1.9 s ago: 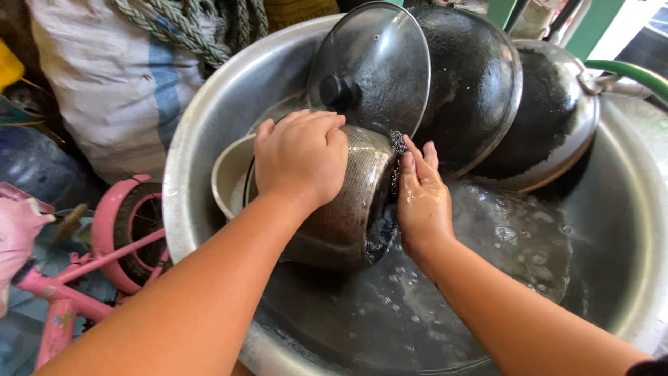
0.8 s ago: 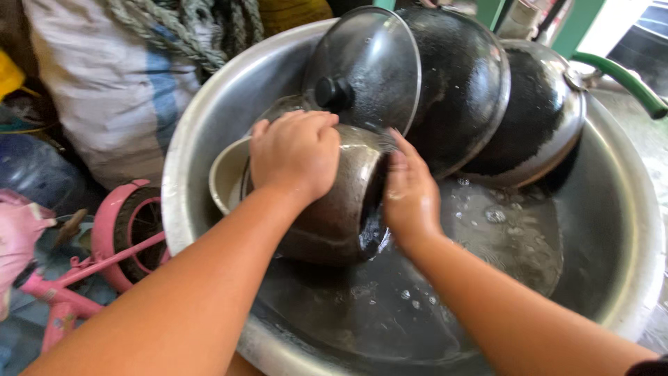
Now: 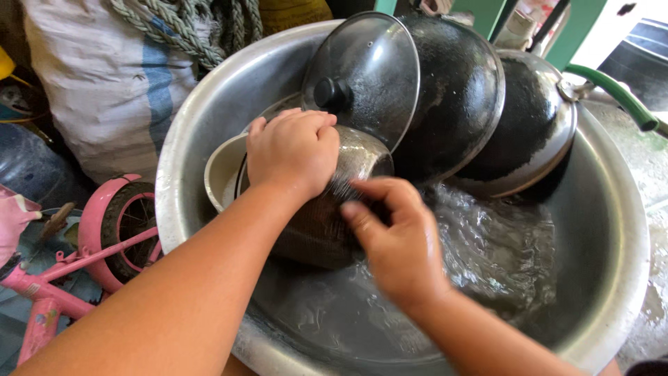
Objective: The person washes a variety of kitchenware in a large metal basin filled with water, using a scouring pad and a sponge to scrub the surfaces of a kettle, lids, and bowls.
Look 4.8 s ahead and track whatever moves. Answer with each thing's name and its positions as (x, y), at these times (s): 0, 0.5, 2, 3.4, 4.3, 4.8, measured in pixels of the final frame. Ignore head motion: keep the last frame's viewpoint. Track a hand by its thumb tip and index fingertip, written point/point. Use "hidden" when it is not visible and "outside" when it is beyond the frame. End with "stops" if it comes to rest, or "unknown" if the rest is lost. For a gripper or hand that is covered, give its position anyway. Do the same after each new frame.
steel wool scouring pad: (347, 198) (356, 211) (348, 175) (396, 178) (388, 148) (382, 162)
left hand: (324, 128)/(332, 124) (325, 120)/(331, 119) (323, 117)/(330, 118) (320, 117)/(330, 120) (323, 114)/(330, 119) (328, 112)/(330, 125)
right hand: (354, 199)/(364, 177) (368, 190)/(370, 178) (358, 158)/(359, 153) (403, 167)/(395, 161) (388, 151)/(390, 145) (395, 146)/(390, 142)

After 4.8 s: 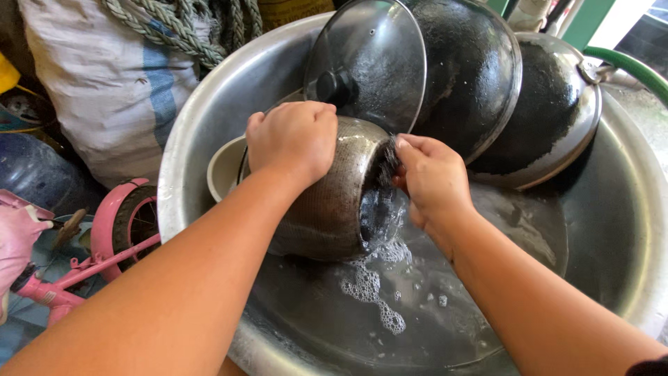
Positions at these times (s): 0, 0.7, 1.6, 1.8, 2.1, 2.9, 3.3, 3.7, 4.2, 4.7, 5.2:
metal kettle with blackened base: (322, 190) (318, 190) (319, 189) (319, 186) (318, 186) (318, 189) (317, 179) (326, 200) (322, 205) (307, 209) (319, 203)
steel wool scouring pad: (387, 160) (379, 150) (390, 159) (383, 156) (377, 152) (364, 205) (370, 196) (405, 191) (497, 222) (355, 181) (379, 143)
left hand: (325, 109)/(329, 123) (323, 109)/(327, 123) (325, 110)/(329, 132) (323, 109)/(330, 127) (324, 105)/(329, 121) (319, 109)/(326, 121) (249, 150)/(234, 148) (265, 152)/(269, 167) (276, 121)/(264, 128) (307, 116)/(298, 133) (313, 120)/(314, 133)
right hand: (400, 142)/(395, 138) (387, 141)/(386, 140) (392, 146)/(392, 149) (391, 145)/(390, 144) (390, 144)/(391, 141) (362, 185)/(368, 172) (369, 186)/(380, 171) (410, 172)/(413, 165) (489, 227)/(496, 245) (363, 150)/(361, 140) (373, 114)/(371, 118)

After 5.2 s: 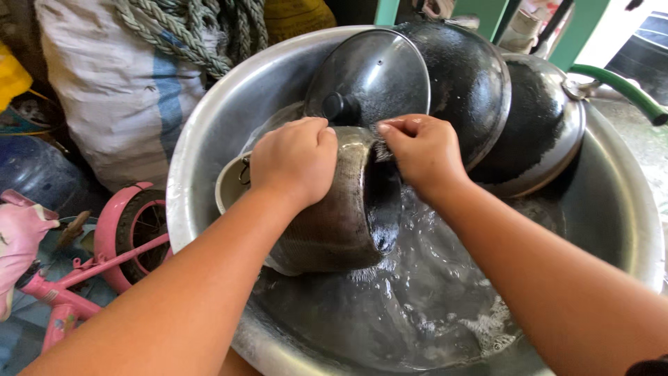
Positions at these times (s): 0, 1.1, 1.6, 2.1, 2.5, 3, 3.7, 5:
steel wool scouring pad: (382, 149) (363, 156) (380, 143) (375, 153) (366, 149) (384, 146) (379, 146) hidden
left hand: (323, 127)/(322, 139) (326, 130)/(333, 126) (336, 137)/(340, 133) (337, 135)/(342, 131) (341, 137)/(346, 137) (336, 135)/(341, 135) (333, 133)/(340, 132) (319, 116)/(324, 126)
right hand: (377, 122)/(375, 126) (367, 128)/(370, 130) (377, 119)/(381, 128) (379, 126)/(384, 128) (374, 131)/(380, 132) (382, 116)/(388, 124) (377, 117)/(382, 125) (457, 238)/(471, 231)

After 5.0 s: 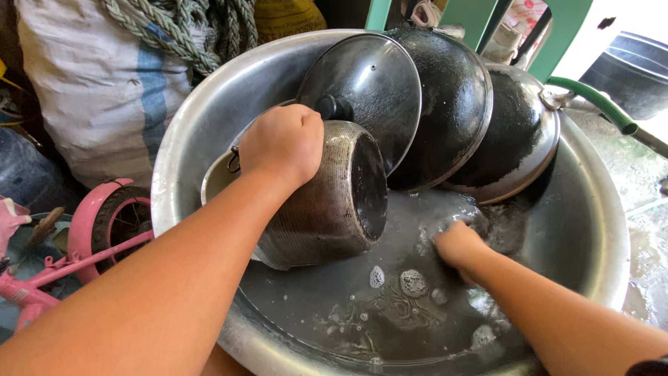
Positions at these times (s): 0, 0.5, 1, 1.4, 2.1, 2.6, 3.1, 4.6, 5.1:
steel wool scouring pad: hidden (343, 174) (354, 173) (344, 169) (339, 177) (333, 190) (355, 160) (377, 179) (335, 177)
left hand: (309, 112)/(313, 123) (321, 111)/(317, 122) (322, 115)/(319, 122) (316, 116)/(318, 124) (309, 111)/(311, 120) (310, 113)/(312, 121) (311, 110)/(312, 122) stops
right hand: (439, 237)/(451, 230) (338, 193)/(337, 167) (354, 170)/(355, 161) (343, 157)/(341, 149) (338, 157)/(337, 157) (331, 184)/(331, 173) (355, 124)/(353, 125) (379, 158)/(371, 157) (331, 158)/(336, 152)

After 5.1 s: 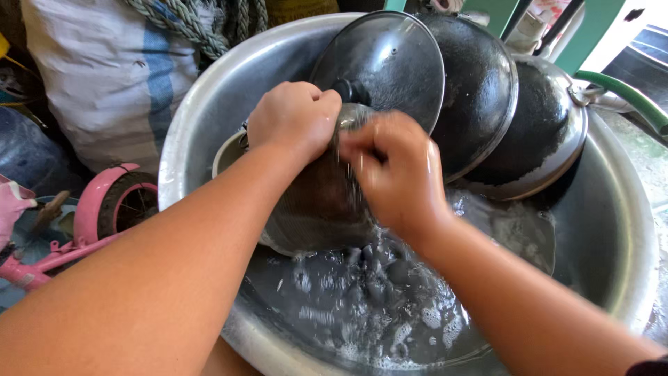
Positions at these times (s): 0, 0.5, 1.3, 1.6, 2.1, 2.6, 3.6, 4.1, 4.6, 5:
steel wool scouring pad: (351, 172) (345, 175) (351, 192) (355, 179) (344, 180) (348, 123) (390, 200) (361, 206) (357, 184) (352, 191)
left hand: (325, 98)/(321, 117) (325, 97)/(318, 112) (324, 96)/(318, 115) (320, 87)/(314, 112) (319, 88)/(314, 113) (318, 86)/(315, 114) (317, 80)/(317, 115) (319, 82)/(324, 114) stops
right hand: (348, 152)/(353, 146) (346, 158)/(347, 152) (349, 173)/(350, 165) (352, 162)/(350, 153) (345, 141)/(351, 141) (353, 95)/(359, 98) (399, 184)/(402, 186) (382, 176)/(386, 176) (376, 163)/(378, 163) (373, 170)/(375, 169)

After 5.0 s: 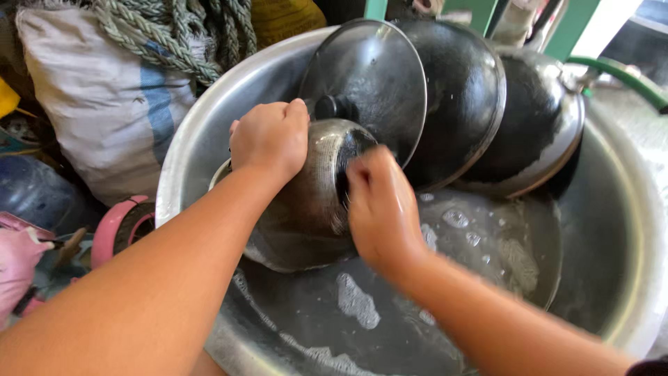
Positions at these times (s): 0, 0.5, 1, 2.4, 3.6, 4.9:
steel wool scouring pad: (342, 204) (346, 207) (346, 202) (352, 122) (346, 132) (319, 160)
right hand: (361, 180)/(363, 179) (369, 178)/(373, 180) (365, 168)/(369, 169) (356, 92)/(364, 90) (357, 103)/(363, 97) (344, 121)/(338, 109)

